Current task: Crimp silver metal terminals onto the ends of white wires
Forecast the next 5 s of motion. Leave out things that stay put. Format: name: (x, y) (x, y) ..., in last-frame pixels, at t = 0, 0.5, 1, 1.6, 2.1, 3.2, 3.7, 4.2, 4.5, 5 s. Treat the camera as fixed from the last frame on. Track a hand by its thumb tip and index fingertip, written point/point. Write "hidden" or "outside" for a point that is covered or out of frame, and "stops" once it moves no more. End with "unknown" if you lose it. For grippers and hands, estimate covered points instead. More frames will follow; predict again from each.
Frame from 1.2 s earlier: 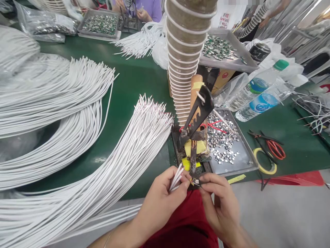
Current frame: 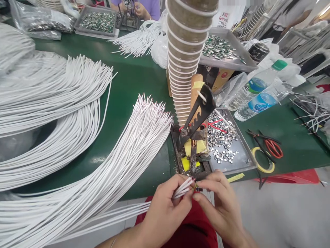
small bunch of white wires: (183, 188) (190, 197) (180, 191) (177, 184) (175, 183) (174, 179) (177, 184) (175, 181) (180, 188) (193, 203)
silver metal terminal: hidden hidden (211, 150) (201, 182) (198, 185) (196, 178) (196, 182) (197, 179) (198, 186) hidden
left hand: (190, 191)/(193, 196) (192, 195)/(198, 210) (186, 191)/(189, 196) (189, 187)/(185, 196) (194, 188)/(187, 192) (191, 181)/(185, 185) (190, 185)/(186, 191) (187, 181)/(187, 186) (189, 189)/(191, 194) (193, 198)/(200, 215)
right hand: (198, 191)/(197, 185) (197, 193)/(197, 198) (214, 151)/(210, 149) (207, 186)/(202, 186) (205, 189)/(200, 186) (198, 184)/(195, 183) (205, 188)/(204, 185) (202, 185)/(199, 186) (201, 190)/(199, 185) (199, 198)/(196, 201)

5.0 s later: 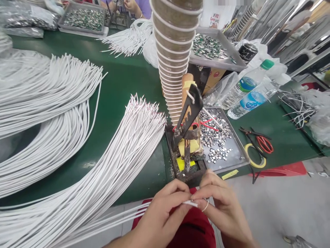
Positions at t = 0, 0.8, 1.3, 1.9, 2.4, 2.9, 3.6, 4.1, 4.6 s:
small bunch of white wires: (189, 203) (173, 189) (172, 187) (167, 180) (168, 184) (182, 192) (190, 206) (174, 188) (171, 186)
silver metal terminal: hidden (210, 168) (191, 183) (191, 177) (191, 177) (191, 184) hidden hidden hidden
silver metal terminal: hidden hidden hidden hidden hidden hidden hidden (208, 156) (192, 182)
left hand: (189, 198)/(196, 214) (183, 188)/(186, 194) (187, 187)/(183, 192) (185, 179)/(180, 184) (185, 181)/(181, 187) (187, 193)/(189, 200) (195, 202)/(199, 222) (184, 186)/(186, 193) (186, 183)/(183, 190)
right hand: (194, 199)/(191, 202) (213, 167)/(211, 167) (196, 186)/(191, 187) (199, 183)/(195, 186) (195, 184)/(191, 184) (197, 191)/(192, 190) (197, 204)/(193, 205) (211, 156)/(208, 156) (198, 183)/(192, 184)

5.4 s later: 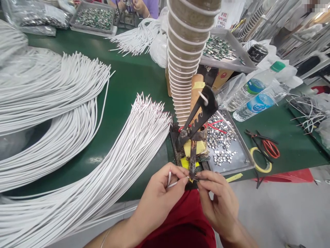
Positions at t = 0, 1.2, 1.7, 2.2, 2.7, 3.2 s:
small bunch of white wires: (170, 181) (188, 198) (190, 194) (178, 196) (176, 191) (175, 186)
silver metal terminal: hidden hidden hidden (215, 156) (197, 182) (196, 181)
left hand: (188, 180)/(183, 185) (189, 204)/(197, 205) (185, 194)/(201, 198) (183, 191)/(188, 192) (186, 187)/(187, 194) (190, 185)/(184, 188)
right hand: (201, 184)/(198, 185) (194, 193)/(193, 197) (213, 174)/(206, 171) (217, 157)/(215, 156) (202, 182)/(199, 182) (204, 187)/(201, 186)

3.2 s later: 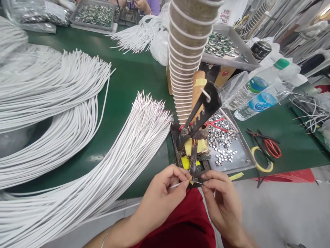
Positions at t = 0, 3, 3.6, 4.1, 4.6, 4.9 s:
thicker bunch of white wires: hidden (184, 200) (188, 203) (185, 200) (180, 187) (173, 179)
left hand: (190, 184)/(185, 187) (183, 215)/(182, 212) (187, 211)/(195, 209) (190, 207)/(191, 215) (194, 196)/(190, 203) (186, 191)/(180, 197)
right hand: (205, 186)/(202, 185) (234, 221)/(242, 213) (204, 201)/(203, 207) (193, 209)/(194, 213) (219, 149)/(217, 149) (221, 151)/(217, 151)

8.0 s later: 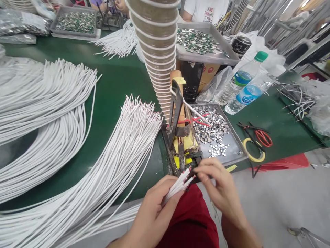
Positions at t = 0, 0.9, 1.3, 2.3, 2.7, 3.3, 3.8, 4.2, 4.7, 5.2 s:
thicker bunch of white wires: (178, 186) (171, 178) (169, 174) (168, 175) (179, 187) (181, 192) (168, 180) (169, 178) (168, 177) (166, 173)
silver metal terminal: hidden hidden hidden hidden hidden hidden (211, 147) (193, 173) (189, 177) (188, 174)
left hand: (181, 188)/(189, 197) (181, 180)/(183, 186) (180, 180)/(178, 186) (178, 182)/(178, 187) (186, 188)/(189, 196) (189, 195)/(191, 204) (178, 185)/(180, 189) (178, 179)/(178, 184) (181, 180)/(178, 185) (177, 174)/(178, 180)
right hand: (200, 171)/(194, 171) (192, 180)/(188, 180) (196, 180)/(193, 180) (196, 180)/(192, 184) (190, 186)/(186, 187) (189, 197)/(186, 199) (212, 144)/(211, 147) (197, 175)/(192, 176) (197, 180)/(190, 176) (192, 180)/(189, 180)

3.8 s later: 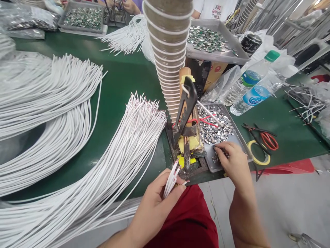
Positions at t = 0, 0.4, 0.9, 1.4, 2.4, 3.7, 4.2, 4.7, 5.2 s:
thicker bunch of white wires: (172, 179) (172, 177) (172, 176) (170, 171) (183, 190) (172, 182) (176, 177) (170, 173) (167, 170)
silver metal terminal: (215, 147) (196, 174) (193, 177) (191, 174) hidden hidden hidden hidden hidden
silver metal terminal: hidden hidden hidden hidden hidden (213, 143) (191, 178) (192, 175) (191, 174)
left hand: (181, 185)/(183, 189) (182, 178)/(181, 183) (185, 179)/(181, 185) (181, 174)/(181, 180) (187, 196)/(190, 198) (182, 185)/(183, 191) (183, 180)/(183, 186) (181, 178)/(181, 183) (181, 176)/(181, 180)
right hand: (216, 145)/(215, 147) (201, 175)/(196, 176) (201, 180)/(194, 177) (196, 181)/(193, 180) (189, 191)/(186, 191) (215, 143)/(213, 144) (194, 180)/(192, 181) (199, 181)/(196, 181) (196, 180)/(193, 180)

